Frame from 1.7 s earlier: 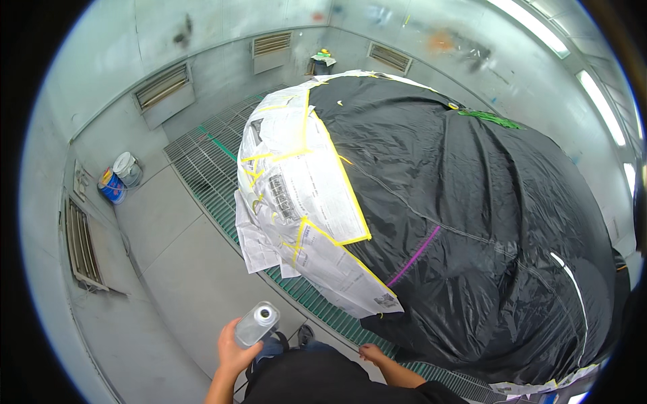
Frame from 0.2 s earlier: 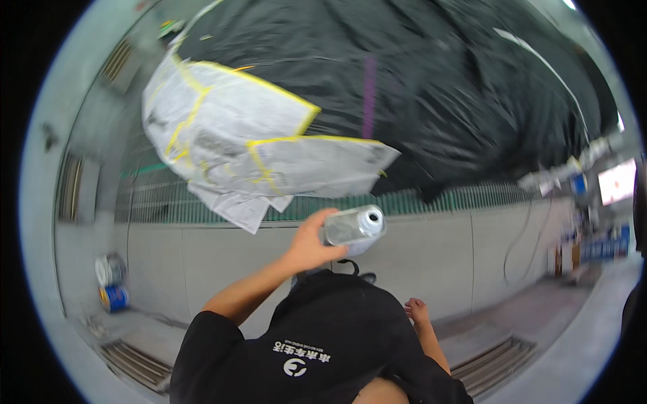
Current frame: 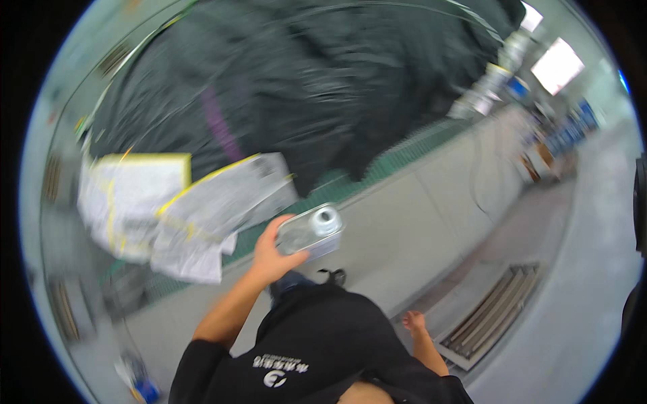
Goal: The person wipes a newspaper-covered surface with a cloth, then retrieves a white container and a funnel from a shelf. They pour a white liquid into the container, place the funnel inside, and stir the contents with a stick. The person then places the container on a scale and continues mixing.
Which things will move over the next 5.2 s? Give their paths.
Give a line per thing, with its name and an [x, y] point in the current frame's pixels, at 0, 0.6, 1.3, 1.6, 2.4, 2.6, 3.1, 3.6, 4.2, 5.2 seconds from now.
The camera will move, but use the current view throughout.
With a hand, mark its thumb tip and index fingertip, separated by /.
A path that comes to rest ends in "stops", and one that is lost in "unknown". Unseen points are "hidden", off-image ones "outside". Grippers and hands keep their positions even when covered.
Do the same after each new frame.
rectangular metal solvent can: [309, 233] [463, 177] [532, 141] [539, 125] [536, 93] [537, 87] [536, 80] [535, 70] [533, 64] [509, 36]
left hand: [304, 254]/[290, 219] [463, 187]/[456, 164] [533, 146]/[528, 134] [541, 129]/[536, 119] [537, 95]/[534, 89] [538, 90]/[535, 84] [536, 80]/[533, 75] [536, 69]/[534, 66] [534, 63]/[531, 60] [511, 38]/[507, 35]
right hand: [404, 311]/[402, 313] [455, 254]/[451, 254] [488, 239]/[486, 241] [529, 186]/[527, 186] [528, 165]/[527, 167] [530, 155]/[529, 157] [533, 125]/[532, 127] [532, 121]/[531, 122] [531, 107]/[530, 109] [520, 76]/[519, 77]

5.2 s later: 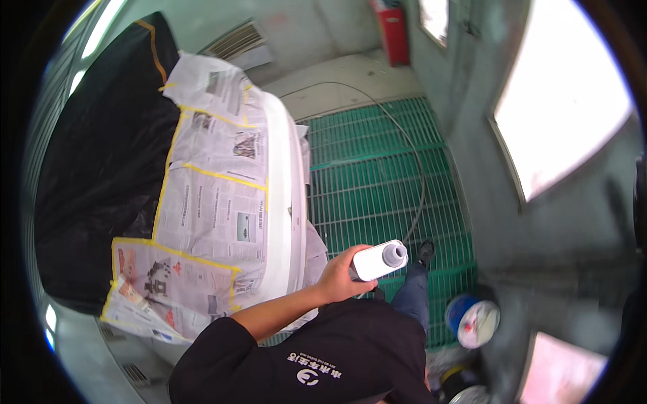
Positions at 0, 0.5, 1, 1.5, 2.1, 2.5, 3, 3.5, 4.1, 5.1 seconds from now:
rectangular metal solvent can: [377, 262] [377, 146] [343, 78] [326, 38] [317, 17] [313, 17] [318, 3] [335, 4] [373, 39] [466, 170]
small red screw cap: hidden hidden hidden [372, 1] [372, 1] [364, 4] [355, 7] [324, 7] [343, 55] [415, 195]
left hand: [375, 283]/[370, 246] [385, 166]/[360, 149] [349, 88]/[333, 85] [331, 42]/[319, 43] [319, 21]/[308, 22] [317, 17]/[304, 21] [327, 2]/[315, 6] [342, 6]/[331, 6] [364, 40]/[363, 45] [441, 163]/[452, 189]
right hand: [421, 359]/[417, 359] [483, 228]/[482, 231] [463, 165]/[464, 169] [428, 99]/[433, 105] [372, 4]/[373, 3] [376, 11]/[378, 12] [351, 8]/[352, 8] [325, 4]/[321, 4] [347, 49]/[347, 54] [418, 178]/[406, 196]

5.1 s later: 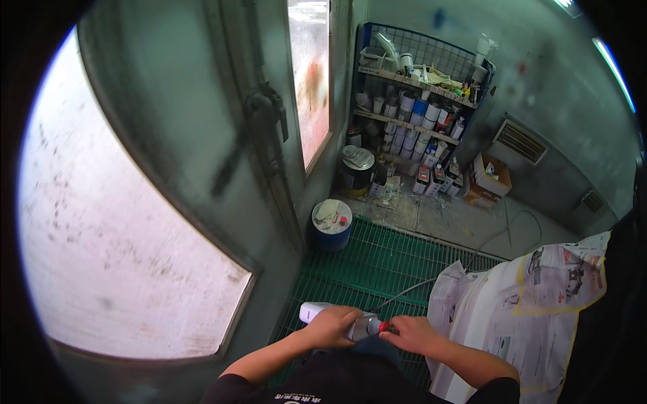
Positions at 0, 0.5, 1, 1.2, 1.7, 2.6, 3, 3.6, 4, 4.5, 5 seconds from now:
rectangular metal solvent can: [341, 321] [398, 208] [428, 163] [434, 151] [449, 140] [448, 131] stops
small red screw cap: [385, 327] [425, 232] [451, 163] [454, 154] [459, 139] hidden hidden hidden hidden hidden hidden
left hand: [353, 340]/[363, 314] [406, 230]/[414, 208] [441, 179]/[438, 159] [442, 167]/[443, 153] [426, 146]/[421, 141] [422, 157]/[414, 156] [419, 171]/[416, 175] [424, 178]/[416, 182] [431, 175]/[426, 183] [422, 168]/[417, 169] [425, 138]/[422, 137]
right hand: [381, 337]/[394, 328] [427, 222]/[424, 239] [443, 167]/[437, 171] [443, 156]/[443, 159] [451, 142]/[456, 145] [448, 130]/[455, 128] [466, 176]/[465, 177] [468, 174]/[465, 181] [478, 159]/[479, 167] [463, 141]/[463, 142] [441, 115]/[441, 118]

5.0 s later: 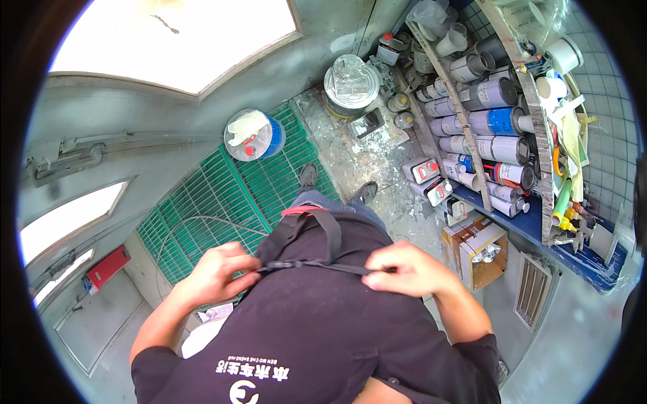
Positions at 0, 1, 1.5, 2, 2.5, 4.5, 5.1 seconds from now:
left hand: [258, 274]/[260, 266] [312, 237]/[314, 232] [335, 257]/[335, 249] [289, 258]/[296, 250] [274, 266]/[279, 256] [334, 278]/[329, 256] [309, 260]/[300, 244]
right hand: [369, 279]/[370, 277] [381, 254]/[375, 247] [401, 261]/[399, 260] [383, 294]/[374, 296] [375, 294]/[368, 297] [370, 229]/[370, 239] [368, 204]/[364, 215]

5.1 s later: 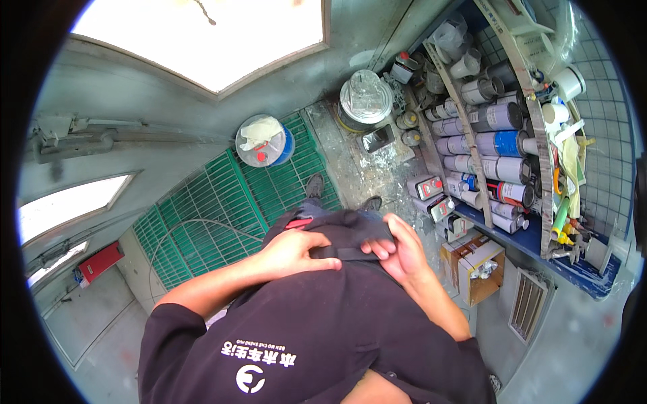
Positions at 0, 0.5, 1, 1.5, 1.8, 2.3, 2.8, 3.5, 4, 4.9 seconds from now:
open-top rectangular metal tin: [378, 138] [378, 138] [378, 138] [377, 142] [370, 143] [323, 144] [305, 122] [299, 120] stops
left hand: [338, 267]/[325, 251] [339, 259]/[330, 251] [320, 233]/[306, 229] [325, 232]/[311, 225] [324, 229]/[313, 225] [328, 229]/[318, 227] [327, 230]/[318, 227] [305, 228]/[298, 219] [304, 232]/[303, 223] [436, 168]/[432, 150]
right hand: [396, 214]/[391, 224] [393, 184]/[394, 186] [388, 163]/[388, 167] [380, 158]/[379, 161] [378, 159]/[378, 162] [340, 150]/[344, 154] [317, 125]/[322, 125] [366, 227]/[377, 217] [363, 244]/[374, 239] [411, 228]/[407, 225]

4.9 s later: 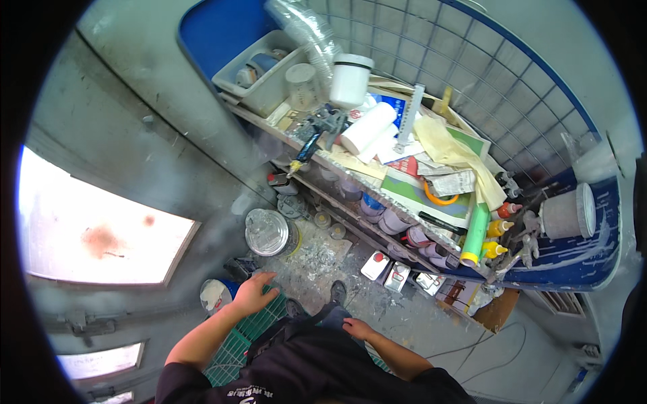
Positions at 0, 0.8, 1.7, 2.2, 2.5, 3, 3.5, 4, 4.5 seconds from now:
plastic measuring cup of white paint: [300, 157] [300, 157] [301, 155] [296, 160] [262, 183] [199, 216] [193, 231] stops
clear disposable plastic cup: hidden hidden [291, 147] [282, 151] [239, 167] [132, 197] [132, 210] [139, 209] [146, 206]
left hand: [276, 290]/[273, 275] [296, 273]/[296, 250] [314, 168]/[303, 151] [307, 176]/[302, 161] [271, 203]/[272, 181] [205, 245]/[228, 193] [196, 254]/[229, 190] [209, 266]/[233, 198] [212, 267]/[226, 196]
right hand: [342, 324]/[342, 322] [354, 322]/[354, 319] [320, 373]/[326, 374] [322, 365]/[327, 367] [322, 323]/[328, 321] [159, 191]/[174, 146] [139, 178]/[163, 149] [154, 143]/[178, 142] [193, 130]/[204, 127]

